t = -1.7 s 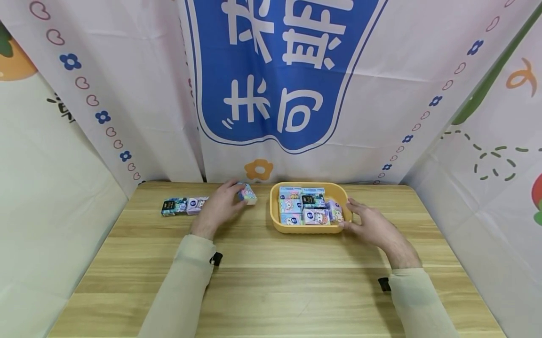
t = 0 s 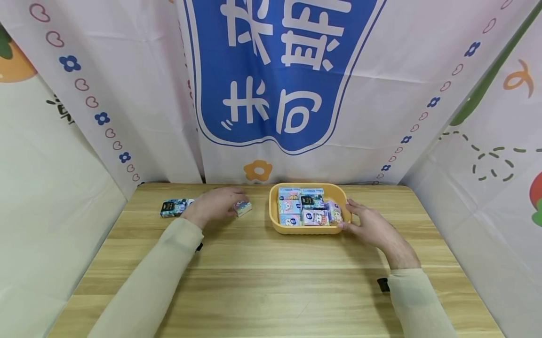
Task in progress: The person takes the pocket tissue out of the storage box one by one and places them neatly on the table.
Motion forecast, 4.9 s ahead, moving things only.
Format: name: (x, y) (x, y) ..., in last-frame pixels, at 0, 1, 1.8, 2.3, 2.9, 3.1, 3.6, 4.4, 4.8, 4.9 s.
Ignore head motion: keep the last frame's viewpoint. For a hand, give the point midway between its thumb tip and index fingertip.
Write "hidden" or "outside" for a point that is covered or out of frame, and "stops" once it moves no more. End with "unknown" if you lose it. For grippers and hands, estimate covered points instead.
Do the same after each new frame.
light blue tissue pack: (242, 207) (242, 206) (230, 204) (225, 205) stops
left hand: (235, 207) (238, 205) (227, 202) (222, 202) (221, 205) (221, 205) (242, 199) (268, 203) (281, 204) (286, 203)

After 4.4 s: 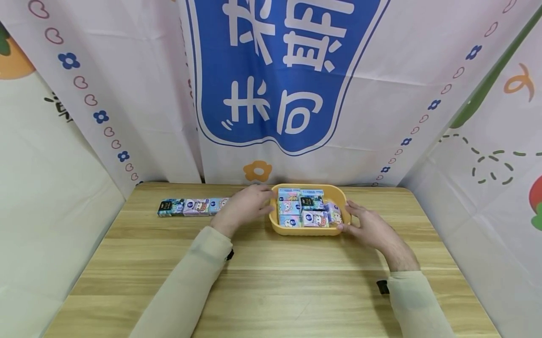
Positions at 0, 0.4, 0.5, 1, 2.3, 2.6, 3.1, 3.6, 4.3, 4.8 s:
left hand: (268, 204) (281, 205) (286, 204) (299, 206) (310, 204) (310, 204) (307, 205) (306, 202) (301, 202) (295, 203)

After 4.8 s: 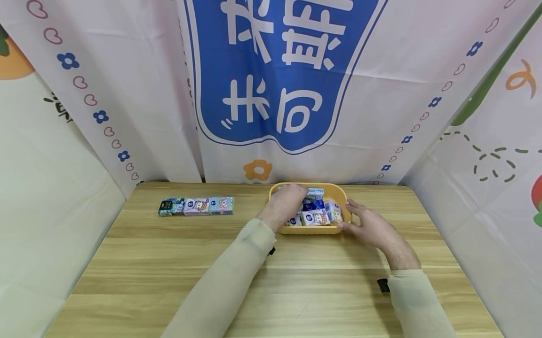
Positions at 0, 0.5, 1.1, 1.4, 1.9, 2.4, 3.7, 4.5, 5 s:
black and teal tissue pack: (308, 196) (301, 194) (288, 189) (278, 188) (264, 190) (257, 194) (248, 208) (245, 205) (245, 205)
left hand: (295, 202) (289, 195) (277, 190) (268, 190) (255, 189) (248, 193) (240, 207) (240, 200) (261, 201)

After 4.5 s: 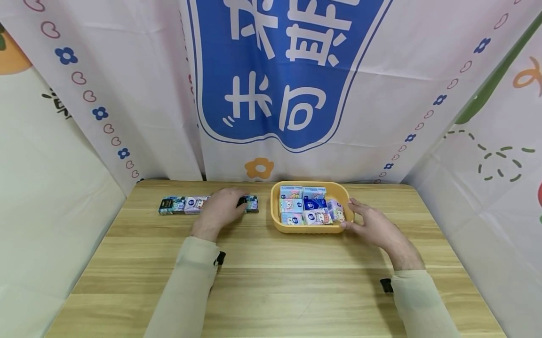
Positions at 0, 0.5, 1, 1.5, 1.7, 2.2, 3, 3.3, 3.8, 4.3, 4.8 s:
lilac cartoon tissue pack: (318, 217) (318, 217) (318, 217) (318, 217) (318, 217) (323, 216) (321, 216) (320, 215) (316, 211) (303, 203) (286, 200)
left hand: (242, 199) (263, 200) (284, 211) (307, 219) (311, 221) (316, 220) (312, 220) (312, 219) (308, 214) (297, 207) (279, 202)

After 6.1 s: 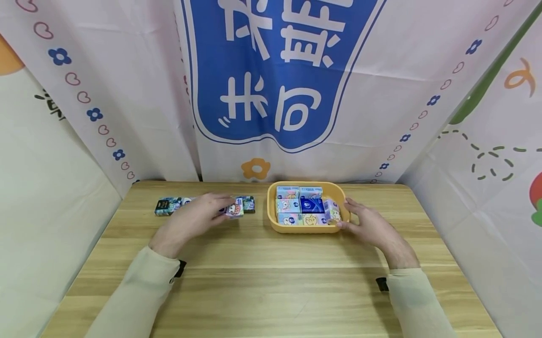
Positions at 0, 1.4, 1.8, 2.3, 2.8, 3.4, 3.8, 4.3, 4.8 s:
lilac cartoon tissue pack: (234, 209) (183, 219) (171, 222) (165, 226) (165, 228) (166, 225) (167, 223) (168, 222) hidden
left hand: (226, 209) (177, 220) (166, 224) (160, 228) (160, 229) (160, 227) (160, 225) (166, 223) (185, 217)

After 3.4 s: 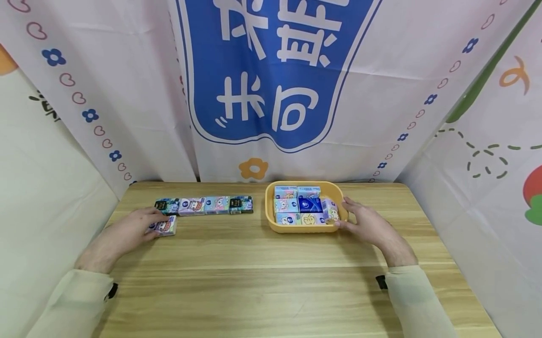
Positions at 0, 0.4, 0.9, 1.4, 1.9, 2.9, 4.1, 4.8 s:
left hand: (157, 228) (157, 226) (164, 224) (183, 218) (203, 215) (247, 208) (284, 198) (286, 194)

